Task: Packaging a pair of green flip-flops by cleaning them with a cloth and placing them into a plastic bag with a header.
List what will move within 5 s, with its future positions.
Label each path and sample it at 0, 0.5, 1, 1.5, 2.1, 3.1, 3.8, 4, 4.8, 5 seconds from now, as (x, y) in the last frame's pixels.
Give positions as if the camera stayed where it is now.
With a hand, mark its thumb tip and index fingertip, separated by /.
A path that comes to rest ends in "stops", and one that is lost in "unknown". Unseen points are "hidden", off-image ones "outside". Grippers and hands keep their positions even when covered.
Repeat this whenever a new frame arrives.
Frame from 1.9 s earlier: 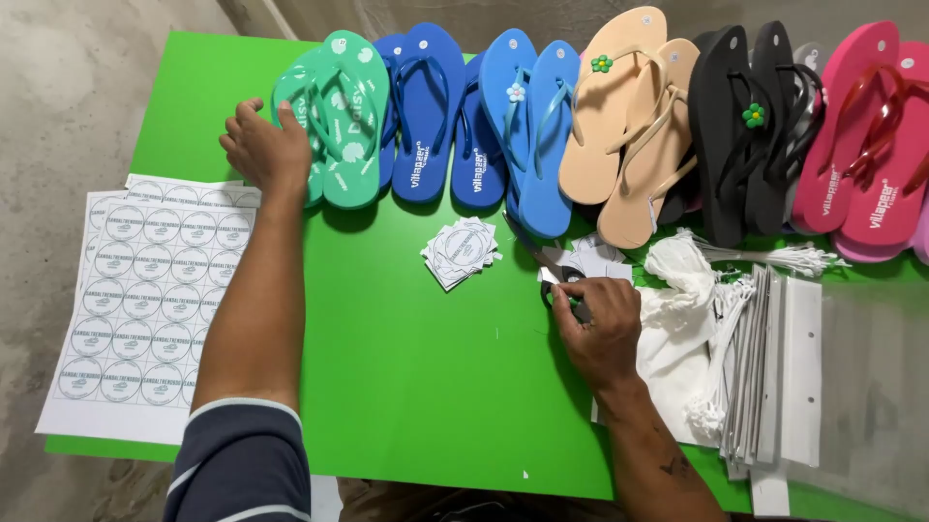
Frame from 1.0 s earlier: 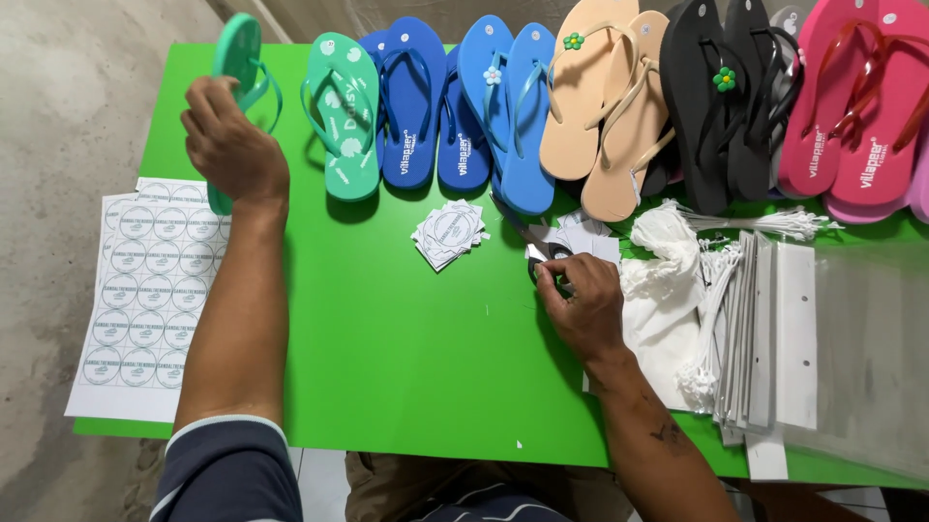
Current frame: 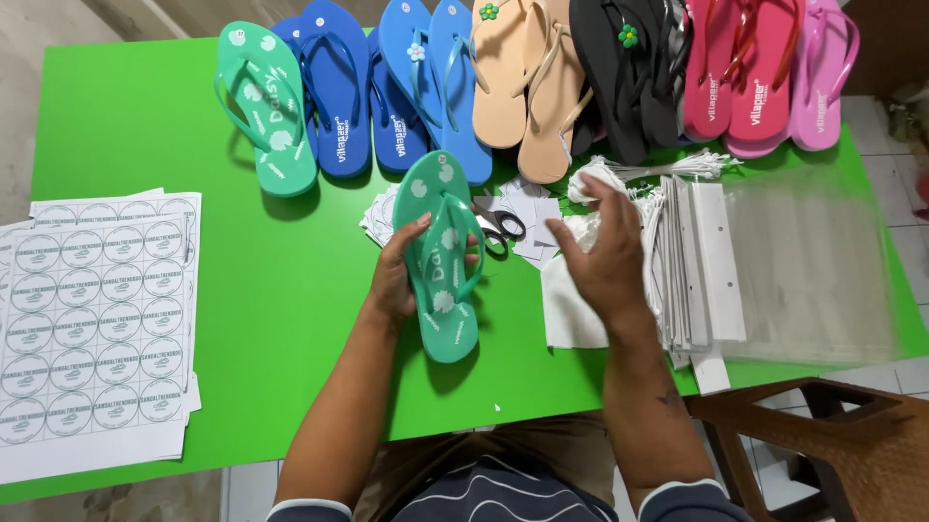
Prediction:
green Daisy flip-flop: (440, 255) (443, 274) (471, 280) (482, 292) (475, 282) (474, 273) (471, 278) (478, 278) (445, 239) (445, 237)
crumpled white cloth: (597, 184) (620, 177) (530, 215) (563, 206) (510, 234) (500, 199) (471, 241) (521, 188) (465, 242) (476, 219)
left hand: (425, 210)/(460, 217) (427, 212)/(471, 234) (471, 252)/(492, 259) (511, 300)/(505, 279) (506, 309)/(505, 259) (497, 299)/(496, 254) (502, 306)/(501, 256) (503, 315)/(503, 262) (414, 209)/(455, 213) (419, 210)/(460, 220)
right hand: (548, 220)/(584, 178) (638, 178)/(634, 173) (496, 210)/(513, 220) (559, 213)/(569, 184) (509, 240)/(507, 209) (501, 207)/(509, 195) (472, 245)/(478, 235) (509, 198)/(532, 191) (462, 249)/(467, 233) (466, 224)/(485, 210)

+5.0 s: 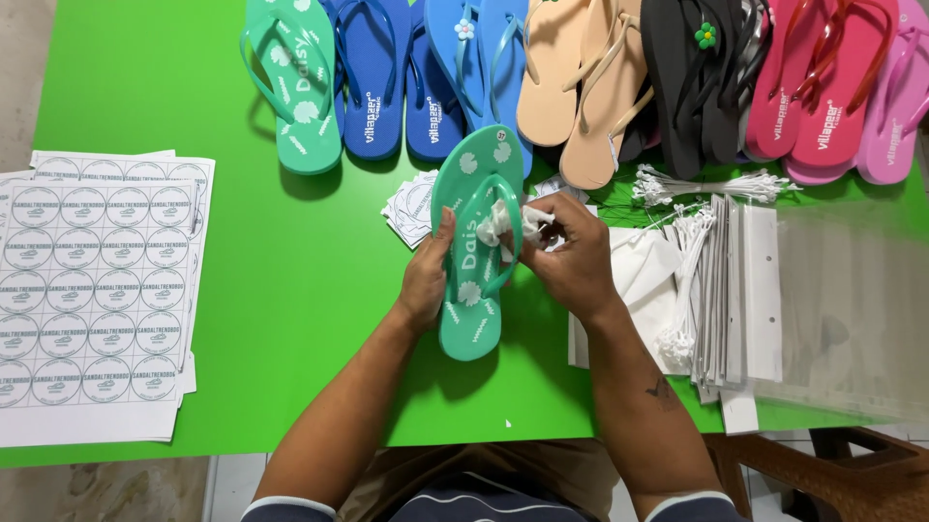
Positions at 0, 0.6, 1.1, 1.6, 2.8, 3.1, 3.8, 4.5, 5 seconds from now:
green Daisy flip-flop: (476, 242) (509, 273) (459, 228) (470, 210) (396, 184) (413, 183) (391, 183) (449, 209) (496, 272)
crumpled white cloth: (511, 225) (595, 177) (555, 202) (475, 235) (473, 295) (452, 275) (472, 256) (546, 225) (561, 254)
left hand: (451, 210)/(493, 224) (504, 240)/(530, 275) (417, 202)/(477, 197) (447, 220)/(482, 195) (361, 194)/(420, 178) (375, 204)/(430, 187) (347, 200)/(401, 168) (425, 196)/(452, 192) (497, 237)/(492, 238)
right hand: (500, 230)/(522, 217) (589, 181)/(611, 179) (541, 216)/(566, 187) (482, 253)/(485, 239) (464, 300)/(460, 284) (441, 287)/(445, 269) (460, 262)/(464, 248) (547, 213)/(545, 207) (536, 231)/(533, 247)

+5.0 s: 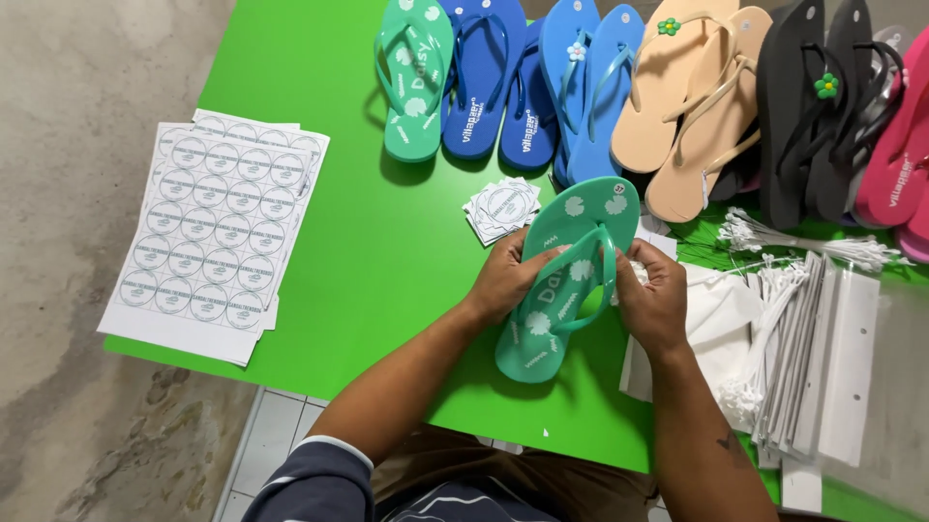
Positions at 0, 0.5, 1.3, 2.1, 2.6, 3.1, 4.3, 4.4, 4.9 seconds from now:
green Daisy flip-flop: (563, 278) (419, 251) (404, 257) stops
green Daisy flip-flop: (414, 75) (414, 75) (437, 71) (711, 242) (625, 265) (604, 274) (619, 275) (612, 266) (617, 288)
crumpled white cloth: (630, 276) (622, 269) (629, 270) (638, 268) (644, 266) (672, 244) (669, 245) (652, 248) (673, 245)
left hand: (571, 245)/(565, 245) (412, 202)/(402, 184) (395, 118)/(382, 130) (567, 295)/(554, 290) (588, 221)/(627, 247) (619, 299)/(605, 268) (593, 251)/(609, 265) (585, 238)/(605, 252) (603, 254)/(614, 267)
right hand: (609, 248)/(602, 264) (596, 244)/(596, 267) (601, 241)/(603, 263) (693, 222)/(667, 254) (608, 245)/(625, 267) (667, 253)/(698, 237) (642, 241)/(667, 236) (626, 254)/(646, 244) (650, 239)/(677, 237)

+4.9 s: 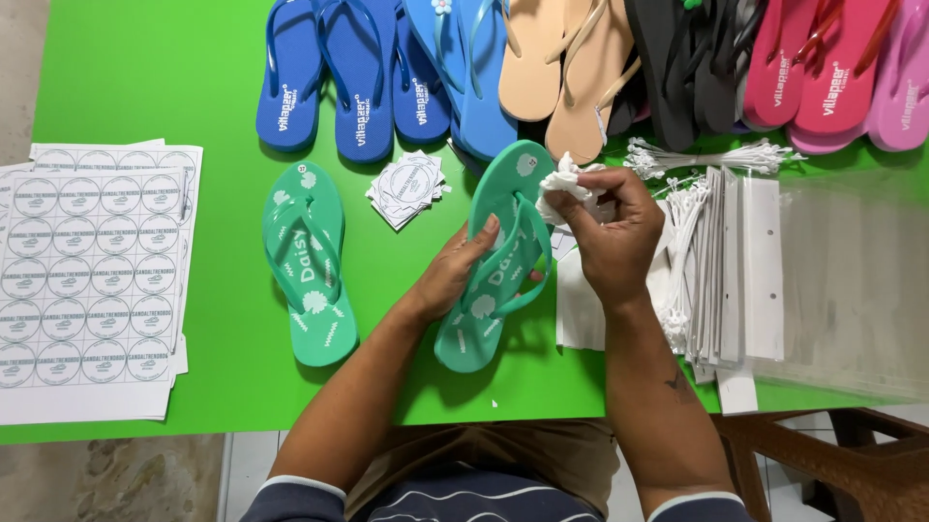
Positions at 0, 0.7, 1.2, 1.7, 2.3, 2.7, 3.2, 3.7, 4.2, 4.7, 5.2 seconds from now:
green Daisy flip-flop: (496, 255) (470, 228) (461, 217) (398, 185) (373, 185) (459, 226) (473, 243) (414, 199) (438, 210) (518, 269) (494, 297)
crumpled white cloth: (572, 191) (555, 210) (474, 225) (456, 278) (468, 268) (542, 193) (536, 206) (486, 252) (568, 175) (534, 170) (534, 170)
left hand: (503, 216)/(521, 227) (455, 179)/(485, 197) (441, 190)/(473, 169) (366, 184)/(412, 163) (335, 177)/(392, 148) (425, 175)/(491, 197) (460, 187)/(507, 208) (357, 175)/(435, 171) (418, 184)/(419, 187) (487, 217)/(481, 170) (294, 254)/(284, 259)
right hand: (548, 190)/(574, 182) (537, 214)/(559, 197) (475, 249)/(474, 217) (453, 290)/(449, 280) (474, 274)/(462, 264) (531, 201)/(542, 181) (515, 218)/(517, 197) (492, 267)/(478, 249) (548, 195)/(577, 165) (531, 210)/(526, 217) (480, 257)/(488, 233)

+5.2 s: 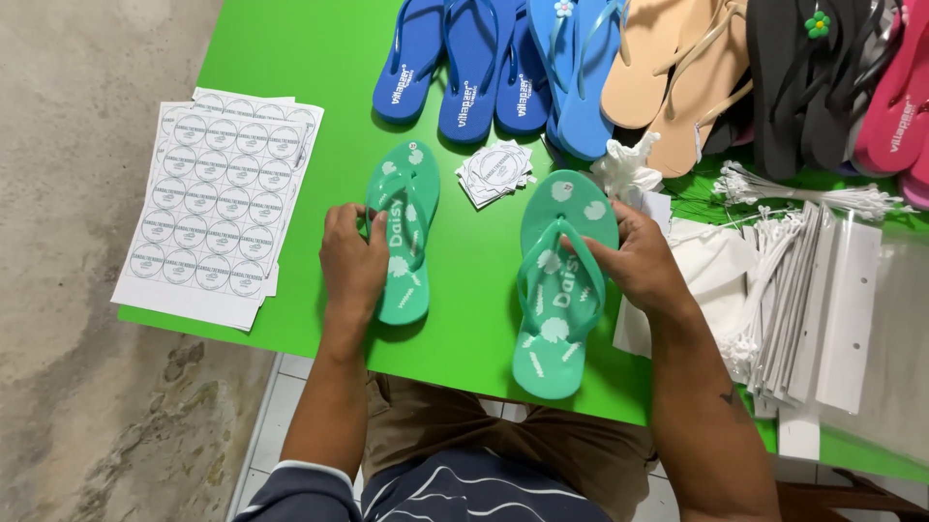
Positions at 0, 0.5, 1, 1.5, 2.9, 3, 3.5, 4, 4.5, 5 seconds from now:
green Daisy flip-flop: (402, 232) (464, 265) (468, 268) (467, 267) (467, 267) (465, 265) (457, 261) stops
green Daisy flip-flop: (562, 283) (540, 277) (545, 268) (539, 274) (539, 274) (535, 272) (528, 265) stops
thin dark tag fastener: hidden hidden hidden hidden hidden hidden hidden hidden (718, 177) (839, 142)
left hand: (381, 217)/(371, 220) (459, 251)/(429, 241) (463, 261)/(434, 266) (463, 259)/(433, 251) (447, 257)/(424, 242) (446, 256)/(421, 239) (437, 257)/(415, 239) stops
right hand: (556, 243)/(566, 223) (564, 222)/(593, 188) (558, 232)/(573, 234) (547, 226)/(557, 239) (606, 209)/(564, 231) (591, 209)/(562, 230) (769, 278)/(748, 293) (730, 214)/(736, 214) (715, 172)/(725, 175) (800, 151)/(801, 158)

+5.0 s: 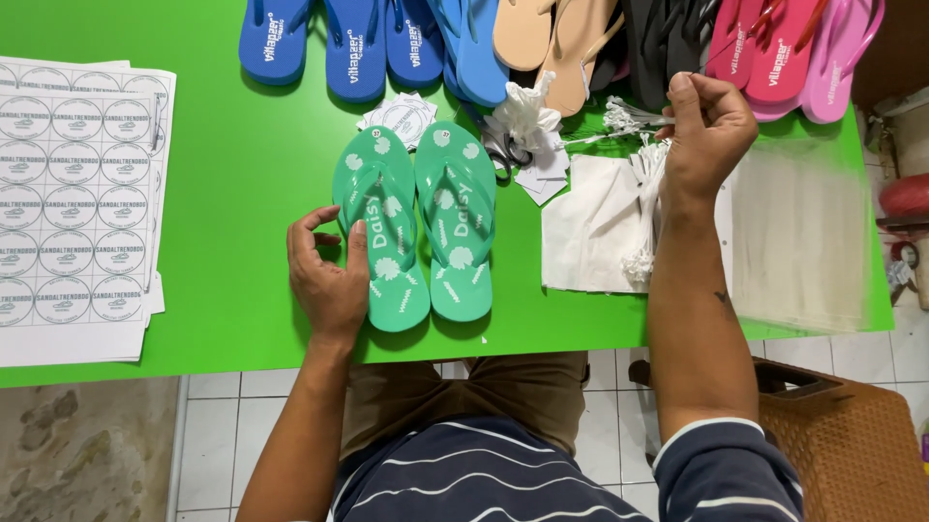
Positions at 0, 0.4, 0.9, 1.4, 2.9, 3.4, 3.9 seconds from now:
thin dark tag fastener: (708, 64) (686, 92) (696, 82) (658, 95) (696, 83) (639, 115) (462, 193)
left hand: (357, 226)/(333, 218) (358, 226)/(334, 218) (357, 226)/(333, 218) (357, 226)/(335, 218) (358, 227)/(334, 217) (359, 228)/(336, 216) (401, 238)/(389, 220)
right hand: (680, 76)/(680, 82) (659, 90)/(670, 90) (672, 76)/(686, 91) (648, 94)/(660, 90) (686, 82)/(703, 78) (634, 118)/(654, 114) (467, 193)/(481, 198)

